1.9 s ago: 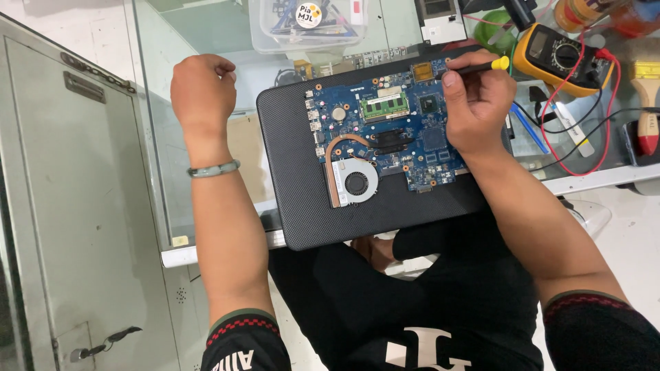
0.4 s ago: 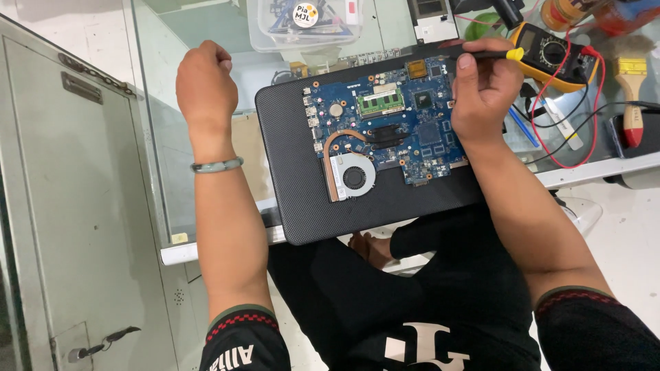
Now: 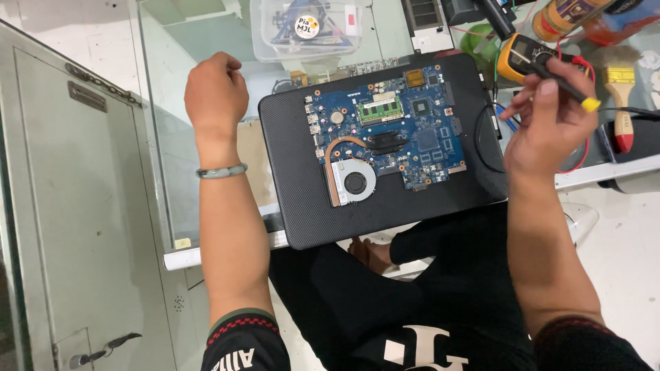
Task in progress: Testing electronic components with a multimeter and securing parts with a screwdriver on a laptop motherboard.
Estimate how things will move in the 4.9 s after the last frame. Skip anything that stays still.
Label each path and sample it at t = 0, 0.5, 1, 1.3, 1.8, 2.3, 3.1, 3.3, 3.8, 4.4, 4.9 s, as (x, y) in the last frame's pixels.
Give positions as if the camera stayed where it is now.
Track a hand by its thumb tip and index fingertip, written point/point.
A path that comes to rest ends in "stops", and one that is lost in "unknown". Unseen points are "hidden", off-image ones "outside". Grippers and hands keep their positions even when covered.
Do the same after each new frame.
black screwdriver with yellow cap: (557, 79) (520, 129) (511, 131) (509, 130) (462, 103) (428, 100) (420, 108) (415, 111) (420, 106) hidden hidden
left hand: (225, 77)/(235, 68) (219, 78)/(231, 75) (226, 84)/(236, 85) (230, 81)/(238, 85) (222, 76)/(235, 79) (341, 107)/(352, 106) (359, 120)/(365, 118) (366, 116)/(371, 112) (374, 113)/(387, 104) (391, 121)/(410, 109) (387, 116)/(409, 108)
right hand: (546, 81)/(550, 66) (516, 127)/(513, 120) (509, 129)/(504, 121) (506, 128)/(501, 121) (442, 103)/(443, 106) (414, 104)/(411, 111) (403, 106)/(407, 117) (398, 110)/(403, 119) (400, 106)/(402, 117) (397, 129)/(395, 136) (392, 120)/(395, 129)

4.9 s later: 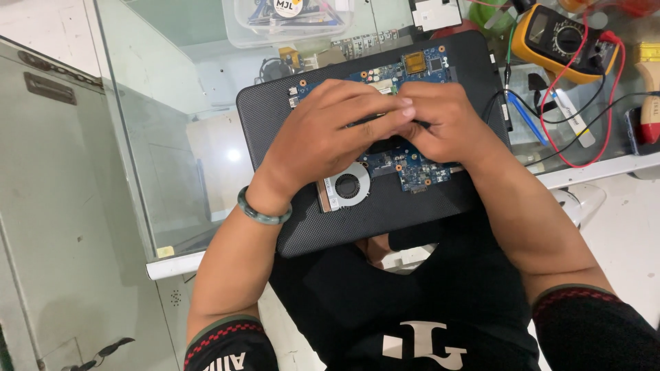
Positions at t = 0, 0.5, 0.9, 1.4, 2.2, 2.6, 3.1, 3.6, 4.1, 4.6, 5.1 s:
black screwdriver with yellow cap: hidden (396, 98) (408, 98) (405, 96) (402, 97) (396, 99) (400, 99) (400, 99) (412, 90) (413, 98) (417, 96)
left hand: (382, 118)/(408, 113) (376, 116)/(404, 102) (380, 121)/(405, 107) (386, 122)/(404, 102) (380, 116)/(404, 99) (381, 118)/(407, 101) (380, 116)/(406, 102) (381, 117)/(407, 102) (377, 121)/(399, 102) (369, 159)/(371, 131) (369, 160)/(369, 133)
right hand: (389, 119)/(392, 128) (387, 116)/(395, 109) (404, 116)/(400, 116) (391, 119)/(396, 106) (396, 115)/(392, 103) (389, 119)/(398, 105) (389, 122)/(396, 106) (388, 123)/(396, 110) (407, 108)/(406, 61) (393, 117)/(408, 73) (400, 105)/(414, 79)

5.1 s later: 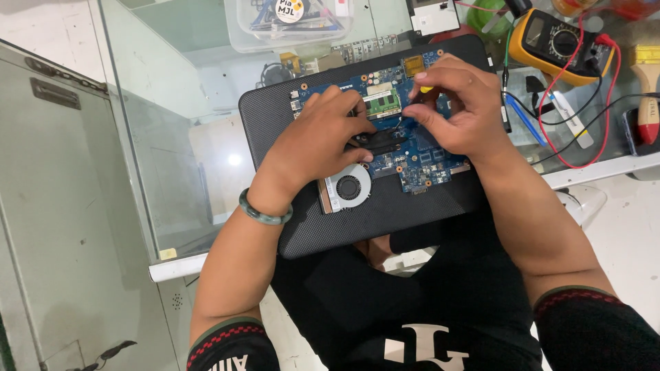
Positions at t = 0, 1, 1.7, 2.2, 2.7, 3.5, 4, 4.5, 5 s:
black screwdriver with yellow cap: (419, 98) (417, 98) (422, 98) (410, 121) (405, 128) (409, 130) (406, 128) (409, 132) (410, 121)
left hand: (371, 161)/(371, 134) (372, 160)/(380, 130) (374, 158)/(377, 134) (374, 149)/(371, 137) (373, 149)/(373, 137) (374, 148)/(373, 136) (382, 130)/(381, 127) (377, 131)/(378, 130) (212, 73)/(213, 76)
right hand: (401, 107)/(415, 81) (404, 108)/(412, 82) (426, 94)/(431, 68) (405, 120)/(398, 116) (396, 130)/(408, 137) (394, 126)/(398, 131) (387, 127)/(383, 124) (384, 129)/(386, 126) (390, 119)/(392, 119)

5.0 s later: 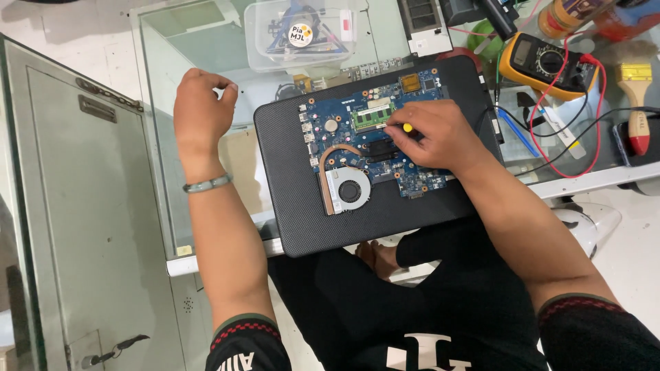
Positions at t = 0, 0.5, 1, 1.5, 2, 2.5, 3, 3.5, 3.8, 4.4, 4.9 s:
black screwdriver with yellow cap: (404, 128) (408, 129) (443, 107) (412, 128) (395, 141) (386, 140) (379, 145) stops
blue laptop motherboard with fan: (379, 142) (379, 142) (379, 142) (379, 142) (379, 142) (379, 142) (379, 142) (379, 142) (379, 142) (376, 123) (376, 124)
left hand: (231, 88)/(231, 91) (232, 93)/(234, 89) (230, 84)/(232, 64) (362, 140)/(364, 136) (361, 146)/(360, 142) (361, 147)/(367, 137) (377, 160)/(383, 158) (379, 154)/(369, 159) (378, 152)/(370, 155) (378, 142)/(371, 154) (376, 145)/(365, 154)
right hand: (386, 126)/(388, 126) (387, 123)/(385, 125) (432, 104)/(415, 87) (425, 130)/(410, 122) (394, 153)/(386, 142) (369, 153)/(375, 122) (370, 154)/(358, 135) (371, 155)/(359, 139) (371, 155)/(357, 138) (371, 155)/(358, 136) (365, 153)/(357, 138)

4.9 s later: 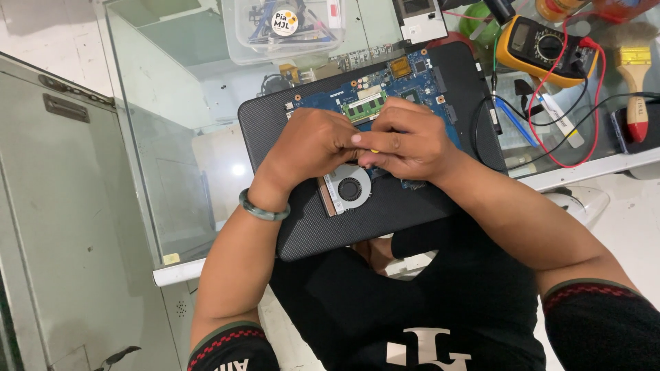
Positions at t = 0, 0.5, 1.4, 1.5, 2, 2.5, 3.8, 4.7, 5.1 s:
left hand: (370, 144)/(359, 154) (377, 159)/(368, 150) (373, 154)/(383, 151) (373, 154)/(383, 150) (378, 155)/(383, 150) (377, 157)/(381, 150) (377, 164)/(383, 151) (367, 159)/(377, 155) (370, 159)/(383, 159)
right hand: (359, 156)/(350, 141) (365, 146)/(349, 127) (371, 148)/(355, 130) (371, 146)/(353, 130) (373, 146)/(353, 130) (369, 147)/(351, 130) (375, 151)/(355, 134) (380, 161)/(368, 136) (374, 155)/(366, 136)

